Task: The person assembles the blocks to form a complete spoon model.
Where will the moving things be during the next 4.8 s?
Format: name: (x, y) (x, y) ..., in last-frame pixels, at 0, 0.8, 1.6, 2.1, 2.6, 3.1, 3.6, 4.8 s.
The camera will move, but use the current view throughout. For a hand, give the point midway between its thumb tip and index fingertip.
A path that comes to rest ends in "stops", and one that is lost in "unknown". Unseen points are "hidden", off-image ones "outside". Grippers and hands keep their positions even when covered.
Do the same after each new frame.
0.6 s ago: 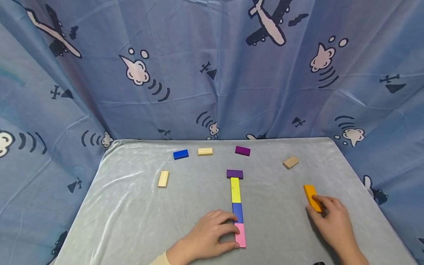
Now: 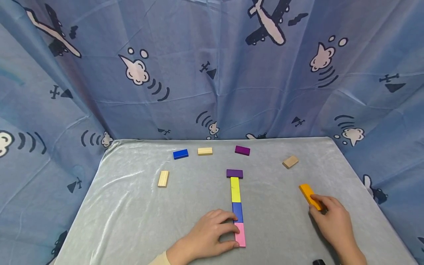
long orange block: (311, 197) (287, 186) (259, 174) (247, 167) (239, 166) (235, 166) stops
right hand: (321, 201) (300, 189) (273, 176) (260, 169) (252, 166) stops

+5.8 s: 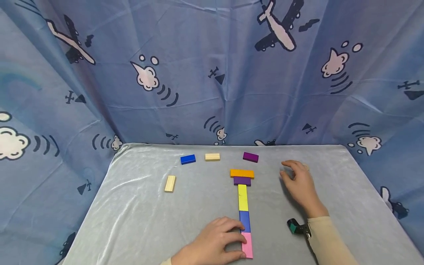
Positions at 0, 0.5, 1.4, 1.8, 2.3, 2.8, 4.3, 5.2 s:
tan wooden block: hidden hidden (300, 170) (299, 171) (286, 169) (268, 166) (250, 160) (252, 162)
right hand: (291, 167) (306, 166) (311, 170) (309, 170) (297, 168) (279, 166) (261, 161) (263, 163)

